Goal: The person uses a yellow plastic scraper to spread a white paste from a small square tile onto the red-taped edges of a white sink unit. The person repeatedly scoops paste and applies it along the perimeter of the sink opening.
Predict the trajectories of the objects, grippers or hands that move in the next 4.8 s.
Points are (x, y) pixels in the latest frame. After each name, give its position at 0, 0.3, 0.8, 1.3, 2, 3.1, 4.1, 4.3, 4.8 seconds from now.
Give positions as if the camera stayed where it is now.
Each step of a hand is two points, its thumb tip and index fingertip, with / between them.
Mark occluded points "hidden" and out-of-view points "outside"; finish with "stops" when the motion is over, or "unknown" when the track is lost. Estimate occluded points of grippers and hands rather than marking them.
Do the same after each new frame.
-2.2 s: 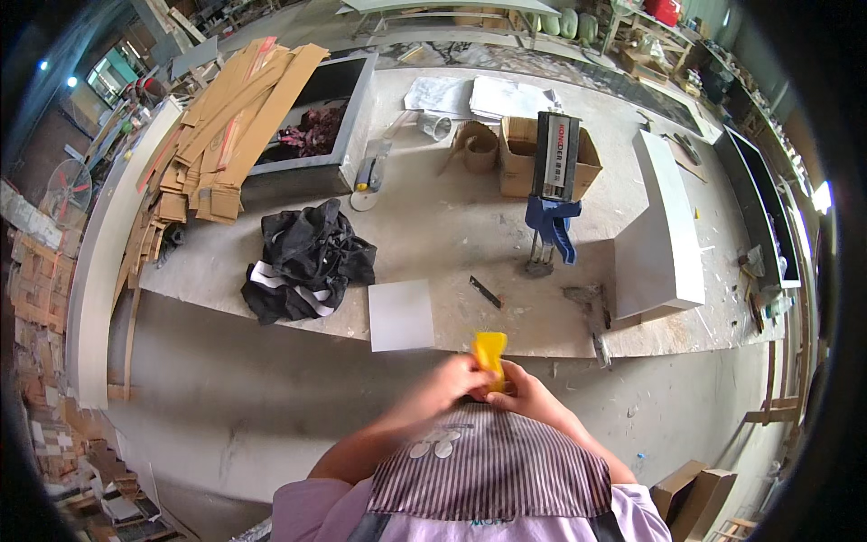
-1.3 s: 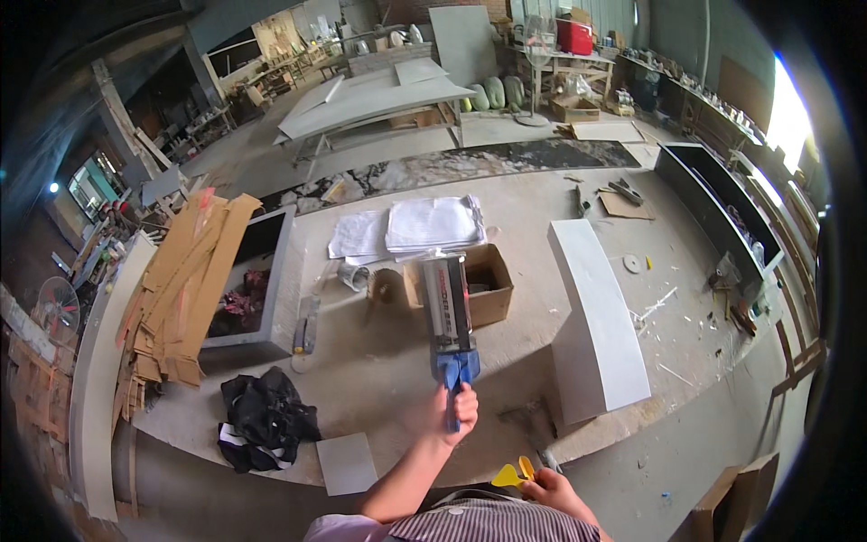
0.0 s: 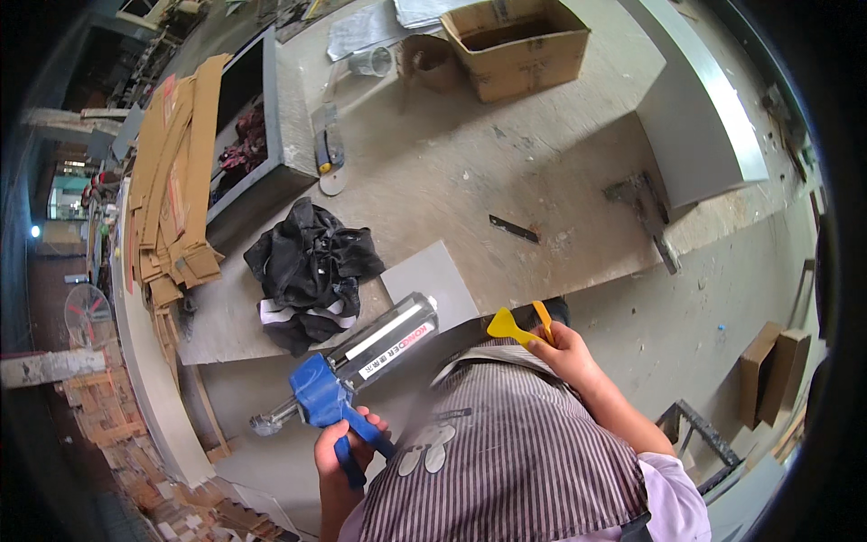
blue-handled dual cartridge glue gun: (354, 364) (353, 363) (362, 353) (364, 344) (372, 341) (375, 340) (356, 357) (359, 330) (575, 87)
wide yellow plastic scraper: (511, 329) (505, 330) (489, 323) (466, 316) hidden (459, 312) (457, 305) (472, 316) (585, 296)
narrow orange-yellow plastic spatula: (543, 316) (536, 323) (512, 319) (485, 314) hidden (476, 310) (478, 304) (487, 314) (612, 297)
left hand: (339, 421)/(361, 410) (329, 418)/(351, 411) (320, 410)/(341, 404) (314, 401)/(334, 398) (321, 395)/(337, 395) (322, 395)/(339, 395) (308, 412)/(332, 406) (310, 401)/(338, 393) (502, 179)/(548, 155)
right hand: (528, 343)/(529, 339) (524, 350)/(526, 345) (510, 347)/(513, 338) (489, 337)/(494, 333) unknown

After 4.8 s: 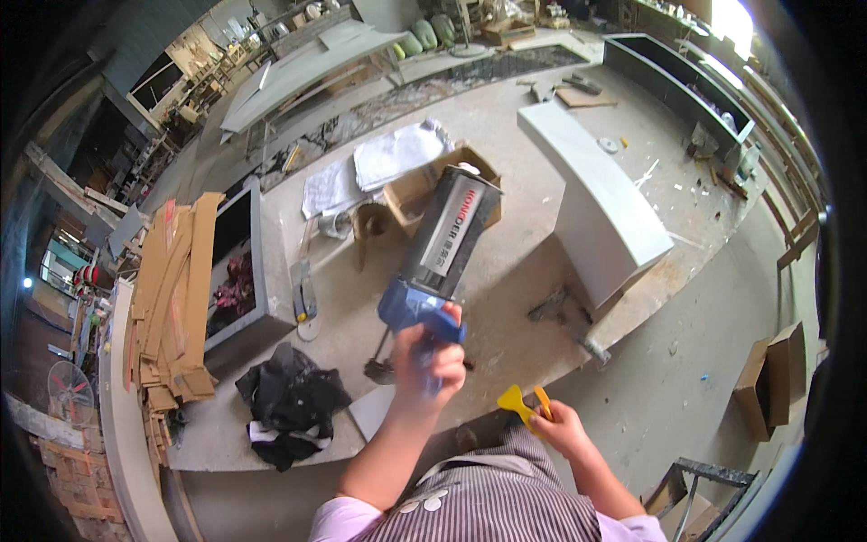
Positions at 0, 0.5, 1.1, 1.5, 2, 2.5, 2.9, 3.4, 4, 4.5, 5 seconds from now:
blue-handled dual cartridge glue gun: (432, 267) (451, 227) (443, 236) (447, 238) (447, 238) (447, 238) (447, 238) hidden hidden hidden hidden
small square white tile: (373, 411) (373, 411) (373, 411) (373, 411) (373, 411) (418, 413) (655, 377) (758, 408) (803, 266) (815, 236) hidden
wide yellow plastic scraper: (516, 404) (558, 402) (548, 388) (534, 389) (480, 417) (547, 423) (662, 420) (742, 381) (793, 341) (806, 270) (817, 254)
narrow orange-yellow plastic spatula: (542, 398) (583, 401) (570, 385) (559, 384) (506, 406) (564, 426) (671, 424) hidden hidden (808, 257) hidden
left hand: (404, 334)/(438, 309) (454, 274)/(473, 276) (448, 283)/(466, 295) (396, 407)/(408, 418) (382, 460)/(391, 454) (409, 453)/(415, 442) (605, 410)/(614, 389) (730, 399)/(731, 402) (787, 268)/(788, 270) (805, 245)/(806, 245) (812, 238)/(814, 239)
right hand: (525, 419)/(531, 420) (568, 417)/(572, 421) (560, 403)/(565, 407) (547, 402)/(551, 404) (500, 432)/(508, 426) (555, 448)/(561, 447) (657, 442)/(659, 430) (699, 419)/(696, 411) (793, 349)/(788, 348) (809, 278)/(804, 278) (819, 259)/(815, 259)

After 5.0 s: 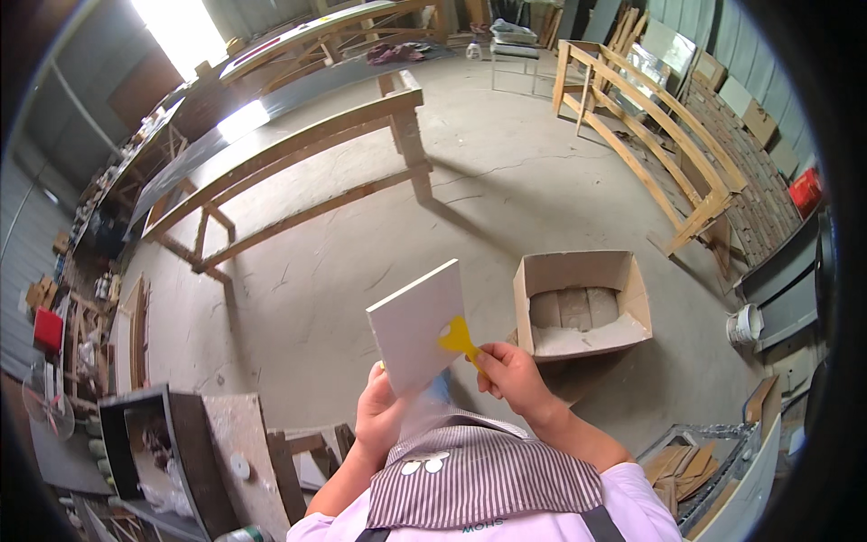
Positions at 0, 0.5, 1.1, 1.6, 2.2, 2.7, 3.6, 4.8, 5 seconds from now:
small square white tile: (417, 327) (443, 120) (484, 62) (502, 40) (492, 12) (489, 2) outside outside (392, 1)
wide yellow plastic scraper: (462, 340) (474, 151) (503, 79) (514, 52) (506, 26) (495, 15) (456, 18) (400, 12) (393, 13)
left hand: (412, 388)/(419, 371) (425, 179)/(434, 174) (468, 100)/(474, 100) (487, 67)/(491, 68) (486, 35)/(488, 36) (486, 19)/(487, 21) (449, 15)/(447, 15) (405, 14)/(404, 16) (399, 15)/(398, 18)
right hand: (478, 352)/(469, 358) (496, 165)/(490, 147) (519, 85)/(512, 75) (527, 56)/(520, 50) (515, 27)/(509, 23) (503, 16)/(497, 13) (461, 15)/(463, 18) (405, 10)/(400, 10) (398, 12)/(393, 11)

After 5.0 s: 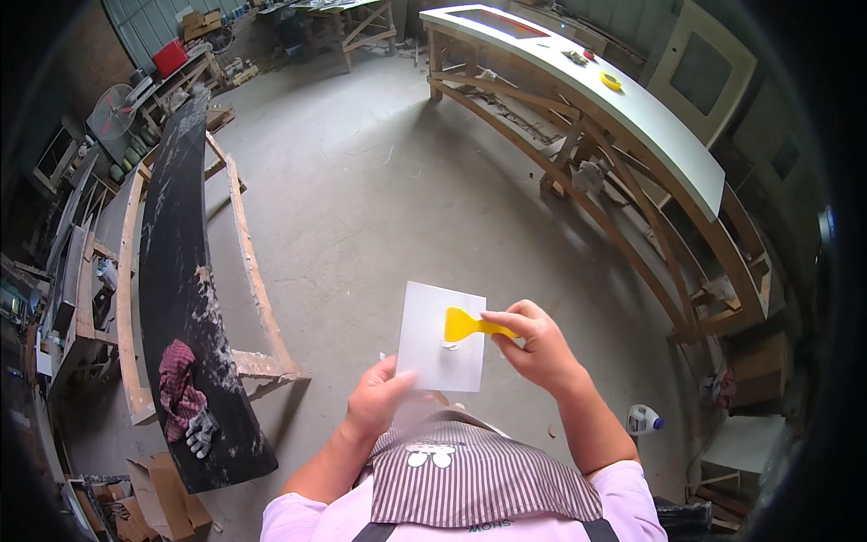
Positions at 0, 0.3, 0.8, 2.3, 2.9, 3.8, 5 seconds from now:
small square white tile: (442, 337) (443, 275) (407, 170) (455, 60) (437, 44) (426, 30) (443, 14)
wide yellow plastic scraper: (469, 325) (459, 271) (427, 159) (473, 72) (447, 42) (439, 33) (452, 9)
left hand: (411, 371)/(423, 361) (412, 305)/(424, 298) (385, 193)/(396, 189) (445, 68)/(448, 66) (424, 50)/(428, 51) (426, 36)/(424, 34) (433, 15)/(436, 16)
right hand: (498, 339)/(485, 321) (491, 278)/(475, 261) (452, 167)/(437, 152) (484, 74)/(480, 79) (458, 46)/(452, 41) (448, 33)/(445, 35) (459, 11)/(457, 8)

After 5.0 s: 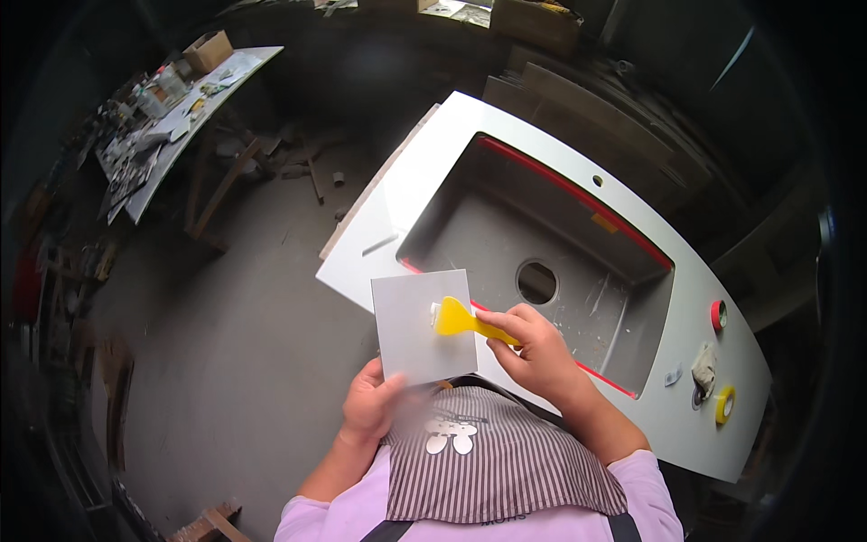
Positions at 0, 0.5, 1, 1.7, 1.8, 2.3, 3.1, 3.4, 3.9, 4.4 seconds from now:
small square white tile: (424, 327) (414, 285) (434, 279) (424, 273) (421, 269) (397, 258) (418, 268) (404, 257) (417, 248) (416, 243)
wide yellow plastic scraper: (462, 320) (448, 285) (463, 299) (451, 278) (452, 284) (376, 281) (391, 288) (374, 269) (389, 262) (395, 252)
narrow orange-yellow plastic spatula: hidden hidden hidden (428, 330) (425, 325) (409, 318) (459, 330) (464, 243) (445, 231) (463, 228)
left hand: (402, 376)/(408, 357) (382, 321)/(392, 306) (399, 328)/(413, 302) (388, 308)/(400, 297) (387, 303)/(397, 292) (357, 295)/(371, 279) (363, 296)/(385, 283) (346, 275)/(372, 264) (360, 269)/(379, 259) (367, 256)/(385, 249)
right hand: (494, 344)/(481, 319) (478, 311)/(468, 289) (481, 315)/(463, 322) (467, 313)/(462, 284) (470, 319)/(465, 289) (456, 305)/(457, 292) (468, 284)/(454, 287) (487, 259)/(482, 247) (470, 248)/(461, 236) (492, 234)/(483, 227)

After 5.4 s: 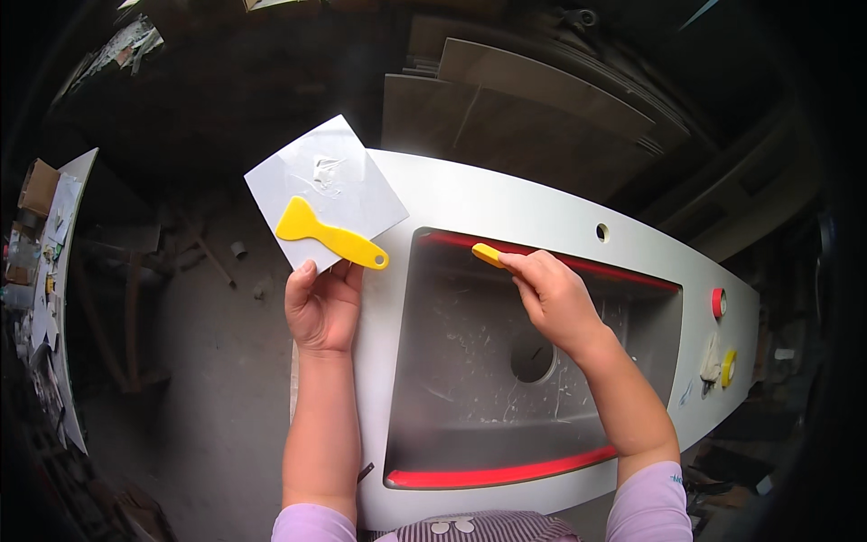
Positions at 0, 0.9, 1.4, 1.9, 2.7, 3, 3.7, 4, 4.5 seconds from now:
small square white tile: (327, 194) (322, 194) (322, 194) (324, 194) (339, 194) (375, 204) (360, 199) (322, 193) (328, 192)
wide yellow plastic scraper: (322, 232) (319, 229) (320, 229) (322, 229) (334, 232) (360, 239) (353, 235) (321, 229) (323, 230)
narrow orange-yellow plastic spatula: (489, 255) (445, 230) (448, 229) (442, 227) (489, 227) (432, 186) (422, 183) (505, 214) (495, 239)
left hand: (311, 265)/(314, 235) (307, 263)/(311, 232) (308, 262)/(313, 232) (310, 261)/(315, 234) (321, 264)/(324, 227) (339, 266)/(348, 223) (337, 266)/(341, 223) (309, 261)/(312, 227) (310, 263)/(311, 224)
right hand: (522, 279)/(510, 259) (487, 252)/(464, 233) (489, 249)/(470, 233) (485, 245)/(461, 230) (525, 245)/(509, 230) (482, 195)/(469, 183) (469, 174)/(459, 174) (542, 225)/(533, 213) (521, 245)/(524, 246)

